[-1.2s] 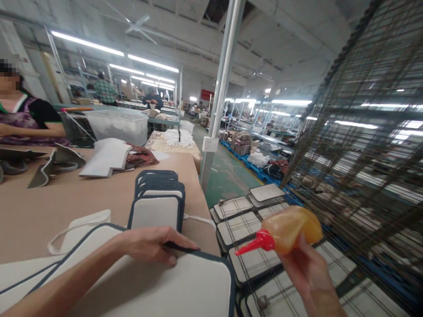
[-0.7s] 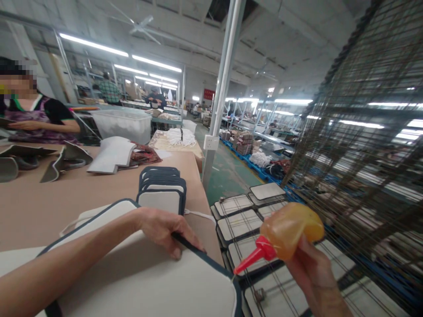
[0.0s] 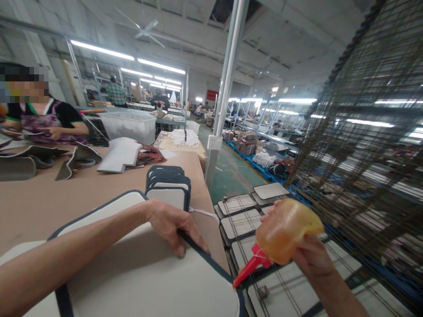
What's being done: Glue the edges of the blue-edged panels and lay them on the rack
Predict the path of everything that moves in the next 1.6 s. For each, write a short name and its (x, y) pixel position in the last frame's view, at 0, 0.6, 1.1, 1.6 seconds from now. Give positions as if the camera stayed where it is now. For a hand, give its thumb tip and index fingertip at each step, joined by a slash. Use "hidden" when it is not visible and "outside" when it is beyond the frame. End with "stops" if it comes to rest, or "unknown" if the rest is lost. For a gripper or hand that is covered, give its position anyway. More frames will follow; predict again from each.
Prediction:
blue-edged white panel: (149, 286) (145, 280) (150, 264) (158, 263)
glue squeeze bottle with red nozzle: (286, 232) (301, 245) (305, 247) (304, 255)
left hand: (189, 268)/(214, 258) (177, 268)/(206, 251) (184, 243)/(203, 238) (186, 235)/(204, 233)
right hand: (299, 235)/(282, 208) (309, 250)/(289, 219) (306, 255)/(305, 233) (309, 257)/(302, 229)

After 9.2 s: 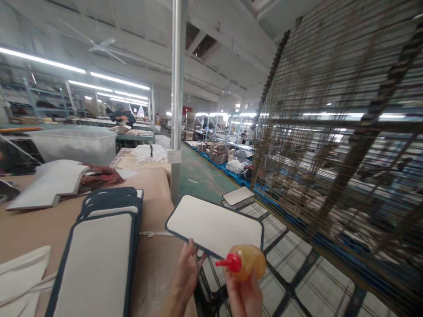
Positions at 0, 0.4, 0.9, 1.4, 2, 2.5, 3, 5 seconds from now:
blue-edged white panel: (215, 229) (198, 232) (202, 234) (186, 254) (185, 268) (178, 264) (172, 258) (169, 261)
glue squeeze bottle with red nozzle: (246, 262) (232, 266) (257, 296) (332, 266) (325, 264) (319, 274) (317, 281) (329, 248)
left hand: (192, 248)/(193, 241) (200, 225)/(204, 204) (214, 219)/(222, 212) (206, 235)/(215, 233) (204, 243)/(213, 239) (193, 239)/(203, 232) (189, 234)/(200, 233) (191, 230)/(202, 225)
right hand: (257, 265)/(247, 254) (242, 267)/(234, 256) (266, 299)/(261, 288) (337, 268)/(340, 249) (330, 270)/(330, 239) (323, 282)/(319, 244) (321, 289)/(319, 252) (334, 253)/(342, 224)

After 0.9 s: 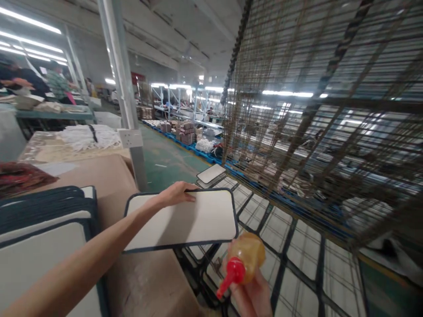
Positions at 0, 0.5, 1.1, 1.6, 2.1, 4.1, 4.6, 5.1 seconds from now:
blue-edged white panel: (184, 219) (170, 246) (172, 263) (162, 263) (153, 258) (150, 263) (143, 268) (154, 260)
glue squeeze bottle with red nozzle: (245, 257) (300, 217) (295, 217) (292, 226) (290, 231) (303, 205) (296, 216) (296, 229)
left hand: (195, 201)/(202, 193) (190, 221)/(199, 215) (190, 231)/(199, 223) (176, 232)/(187, 219) (171, 226)/(183, 221) (172, 221)/(184, 212) (165, 220)/(178, 213) (170, 217)/(180, 210)
right hand: (253, 258)/(246, 249) (306, 218)/(303, 202) (301, 222)/(296, 196) (298, 232)/(290, 202) (295, 237)/(289, 208) (310, 209)/(310, 183) (298, 222)/(299, 193) (288, 234)/(296, 229)

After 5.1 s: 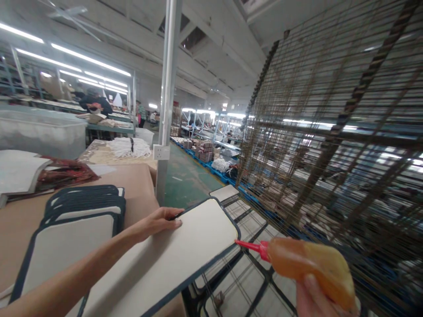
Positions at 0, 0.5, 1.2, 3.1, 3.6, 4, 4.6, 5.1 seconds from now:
blue-edged white panel: (165, 261) (170, 260) (156, 270) (174, 249) (178, 241) (177, 232) (177, 256) (176, 247)
glue squeeze bottle with red nozzle: (307, 266) (289, 256) (269, 255) hidden hidden hidden (248, 225) (226, 271)
left hand: (185, 224)/(193, 221) (182, 228)/(190, 226) (171, 229)/(179, 226) (185, 210)/(187, 210) (186, 205)/(187, 204) (183, 199)/(183, 197) (190, 212)/(192, 212) (176, 219)/(187, 210)
right hand: (298, 269)/(308, 267) (280, 267)/(289, 267) (262, 270)/(272, 263) unknown

